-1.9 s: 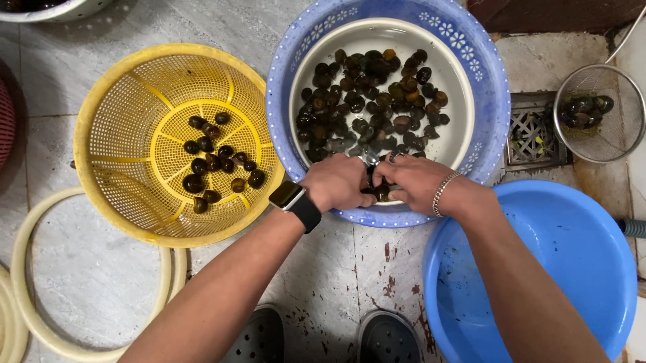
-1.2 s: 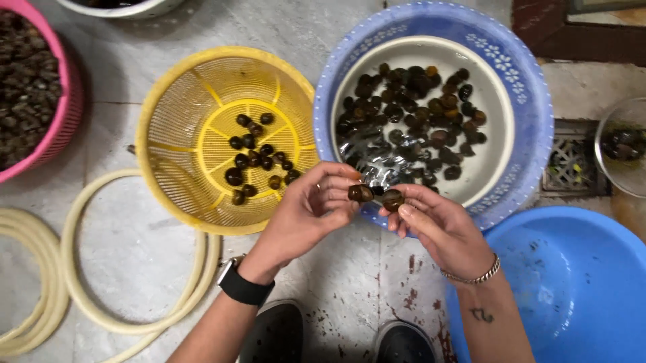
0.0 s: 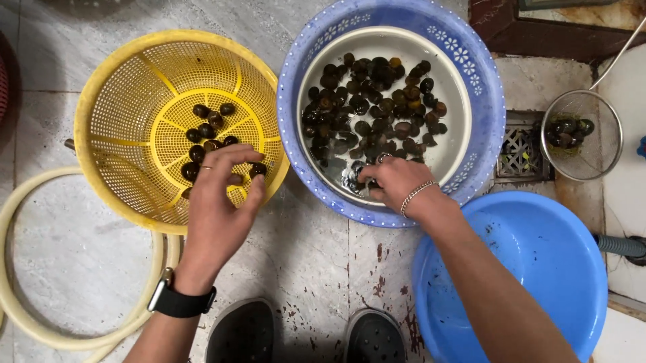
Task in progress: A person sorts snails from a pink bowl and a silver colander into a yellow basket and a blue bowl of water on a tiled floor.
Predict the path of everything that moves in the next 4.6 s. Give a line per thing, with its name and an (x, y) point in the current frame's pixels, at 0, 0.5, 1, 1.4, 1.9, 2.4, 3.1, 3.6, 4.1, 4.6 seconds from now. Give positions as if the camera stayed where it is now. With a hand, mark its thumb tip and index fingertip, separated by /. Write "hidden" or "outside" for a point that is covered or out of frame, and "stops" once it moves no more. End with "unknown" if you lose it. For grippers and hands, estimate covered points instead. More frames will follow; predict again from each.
small yellowish-brown snail: hidden hidden hidden (355, 179) (323, 193) (216, 165) hidden hidden hidden hidden
tiny dark snail: hidden hidden hidden hidden hidden hidden hidden (350, 181) (333, 200) (319, 206)
left hand: (259, 181)/(259, 157) (264, 185)/(266, 163) (267, 186)/(270, 167) (300, 198)/(301, 174) (325, 209)/(324, 178) (227, 182)/(217, 148) (261, 190)/(262, 167) (307, 202)/(310, 179) (330, 210)/(328, 187) (313, 218)/(307, 202)
right hand: (375, 194)/(363, 181) (372, 195)/(369, 180) (376, 195)/(376, 183) (359, 193)/(359, 174) (336, 205)/(332, 188) (377, 185)/(371, 177) (362, 183)/(362, 178) (354, 193)/(353, 178) (338, 214)/(341, 191) (330, 222)/(327, 201)

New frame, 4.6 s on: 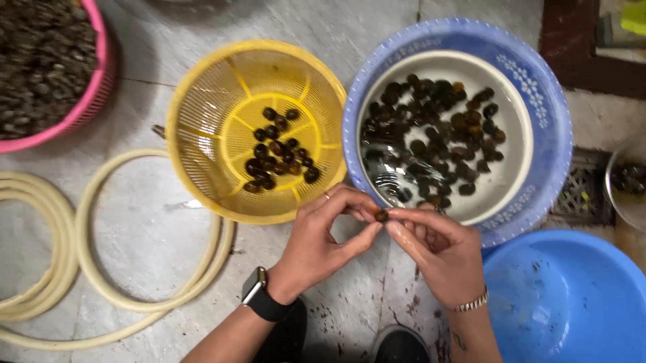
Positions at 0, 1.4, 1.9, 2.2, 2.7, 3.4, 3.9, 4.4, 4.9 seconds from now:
large glossy brown snail: hidden hidden hidden hidden (400, 170) (388, 207) (391, 210) stops
left hand: (379, 225)/(375, 210) (345, 192)/(352, 183) (351, 206)/(357, 199) (353, 205)/(359, 198) (359, 202)/(363, 191) (375, 204)/(393, 184) (398, 217)/(389, 192) (389, 220)/(385, 198) (384, 225)/(382, 219)
right hand: (387, 231)/(387, 211) (404, 192)/(405, 183) (396, 177)/(399, 161) (394, 175)/(400, 157) (392, 183)/(401, 167) (390, 226)/(399, 194) (387, 231)/(405, 203) (383, 229)/(403, 208) (379, 225)/(399, 199)

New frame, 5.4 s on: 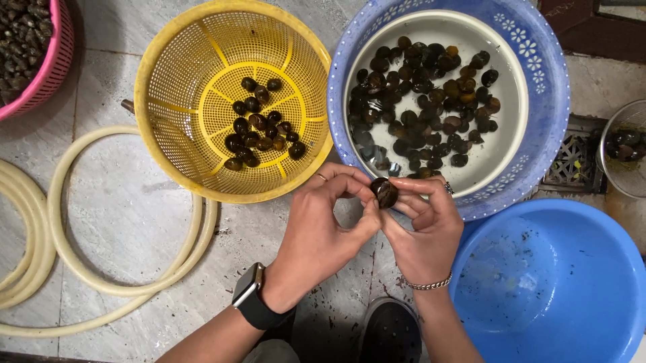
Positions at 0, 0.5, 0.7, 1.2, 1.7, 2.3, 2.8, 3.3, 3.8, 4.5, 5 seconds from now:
large glossy brown snail: (384, 193) (386, 195) (386, 195) (402, 193) hidden hidden hidden hidden hidden hidden hidden
small dark snail shell: hidden hidden hidden hidden hidden hidden hidden (601, 118) (392, 164) hidden hidden
left hand: (374, 206)/(373, 201) (379, 205)/(376, 201) (377, 206)/(376, 202) (379, 206)/(376, 199) (350, 201)/(349, 184) (336, 202)/(336, 193) (330, 206)/(331, 198) (345, 208)/(347, 201) (364, 217)/(368, 205) (230, 146)/(231, 133) (116, 88)/(109, 87)
right hand: (372, 204)/(396, 186) (375, 204)/(400, 189) (372, 207)/(399, 189) (390, 205)/(416, 188) outside (555, 157)/(573, 159) (551, 149)/(574, 155) (606, 119)/(593, 116) (399, 162)/(387, 158) (320, 172)/(313, 155) (371, 189)/(368, 182)

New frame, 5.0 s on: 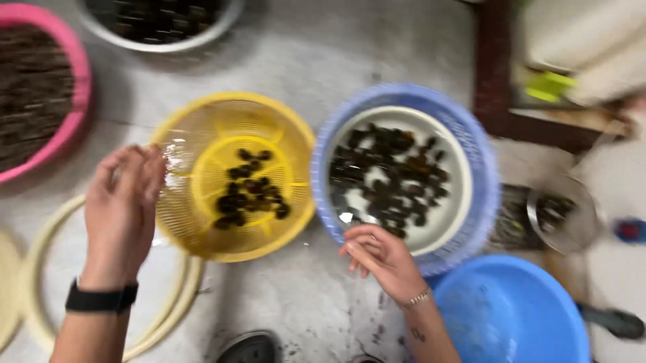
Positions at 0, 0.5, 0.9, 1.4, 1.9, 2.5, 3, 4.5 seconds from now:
round dark snail: hidden hidden hidden (372, 197) (364, 240) (418, 223) hidden hidden
left hand: (143, 161)/(136, 158) (321, 233)/(322, 223) (303, 230)/(306, 221) (327, 228)/(329, 215) (363, 254)/(358, 236) (353, 263)/(354, 225) (352, 266)/(358, 248) (485, 248)/(492, 248)
right hand: (353, 247)/(350, 241) (400, 189)/(402, 177) (371, 162)/(391, 159) (371, 208)/(374, 187) (359, 261)/(367, 235) (420, 236)/(420, 221) (566, 229)/(566, 223) (562, 252)/(556, 250)

